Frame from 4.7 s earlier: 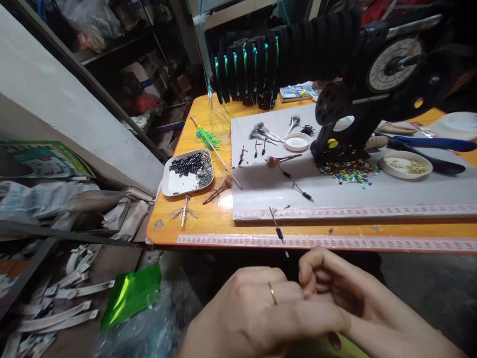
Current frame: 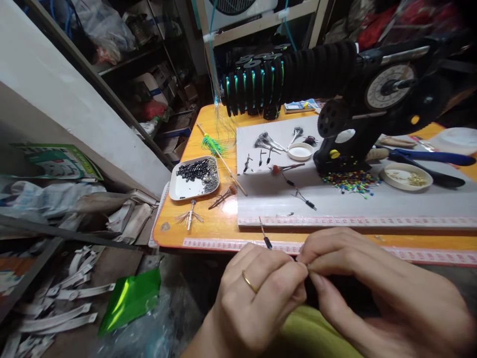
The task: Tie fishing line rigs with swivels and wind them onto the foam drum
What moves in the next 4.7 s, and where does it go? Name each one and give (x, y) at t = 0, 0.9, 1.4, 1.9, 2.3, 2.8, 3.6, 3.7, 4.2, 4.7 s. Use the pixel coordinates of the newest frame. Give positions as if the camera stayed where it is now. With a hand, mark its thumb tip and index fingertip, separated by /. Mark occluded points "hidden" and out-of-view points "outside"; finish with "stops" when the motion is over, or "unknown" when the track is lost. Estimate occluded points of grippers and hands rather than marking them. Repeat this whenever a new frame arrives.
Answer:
fishing line rig with black sleeve: (267, 241) (271, 236) (262, 243) (269, 237) (270, 240) (272, 239) (258, 221) (260, 225) (256, 228) (255, 230)
small brass swivel: hidden (290, 258) (299, 267) (302, 269) (305, 278) (300, 275) (294, 247) (293, 249) (278, 251) (271, 252)
left hand: (301, 279)/(310, 273) (293, 272)/(287, 268) (280, 273)/(285, 276) (291, 273)/(305, 275) (303, 280)/(300, 282) (298, 278)/(296, 275) (273, 245)/(282, 244) (270, 245)/(277, 247) (252, 248)/(258, 250) (247, 249)/(253, 250)
right hand: (316, 277)/(314, 287) (308, 271)/(291, 266) (311, 269)/(308, 272) (311, 276)/(307, 278) (307, 274)/(306, 284) (311, 284)/(303, 274) (299, 248)/(300, 254) (298, 250)/(300, 256) (281, 253)/(285, 257) (275, 256)/(277, 258)

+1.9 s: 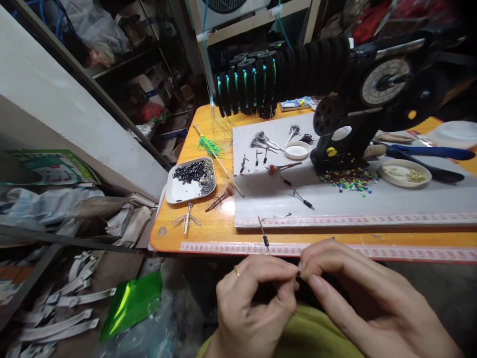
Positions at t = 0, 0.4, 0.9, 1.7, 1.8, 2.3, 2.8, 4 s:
fishing line rig with black sleeve: (265, 240) (267, 243) (269, 242) (256, 223) (258, 227) (253, 229) stops
small brass swivel: (300, 272) (302, 282) (297, 279) (292, 249) (291, 250) (276, 253) (269, 254) (279, 255)
left hand: (289, 277)/(303, 280) (301, 285)/(298, 287) (296, 282)/(293, 280) (271, 247)/(279, 246) (268, 247)/(275, 249) (250, 251)/(256, 252) (245, 251)/(251, 253) (245, 252)/(250, 255)
right hand: (309, 279)/(305, 282) (304, 278)/(304, 289) (309, 288)/(301, 279) (298, 250)/(298, 256) (296, 252)/(298, 258) (279, 255)/(283, 259) (273, 258)/(275, 260) (283, 260)/(286, 262)

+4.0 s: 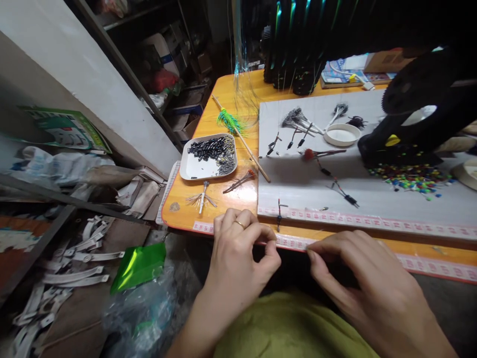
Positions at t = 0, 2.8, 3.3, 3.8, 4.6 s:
left hand: (266, 241)/(272, 245) (260, 240)/(266, 244) (258, 238)/(265, 242) (292, 257)/(301, 255) (292, 245)/(302, 245)

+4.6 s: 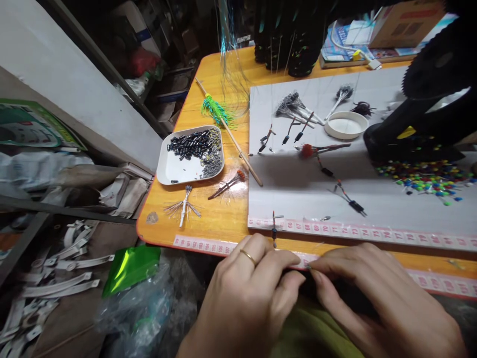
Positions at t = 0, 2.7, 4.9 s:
fishing line rig with black sleeve: (274, 232) (325, 271) (303, 270)
left hand: (287, 267)/(299, 267) (374, 300)/outside (349, 326)/(332, 312)
right hand: (316, 277)/(313, 274) outside outside

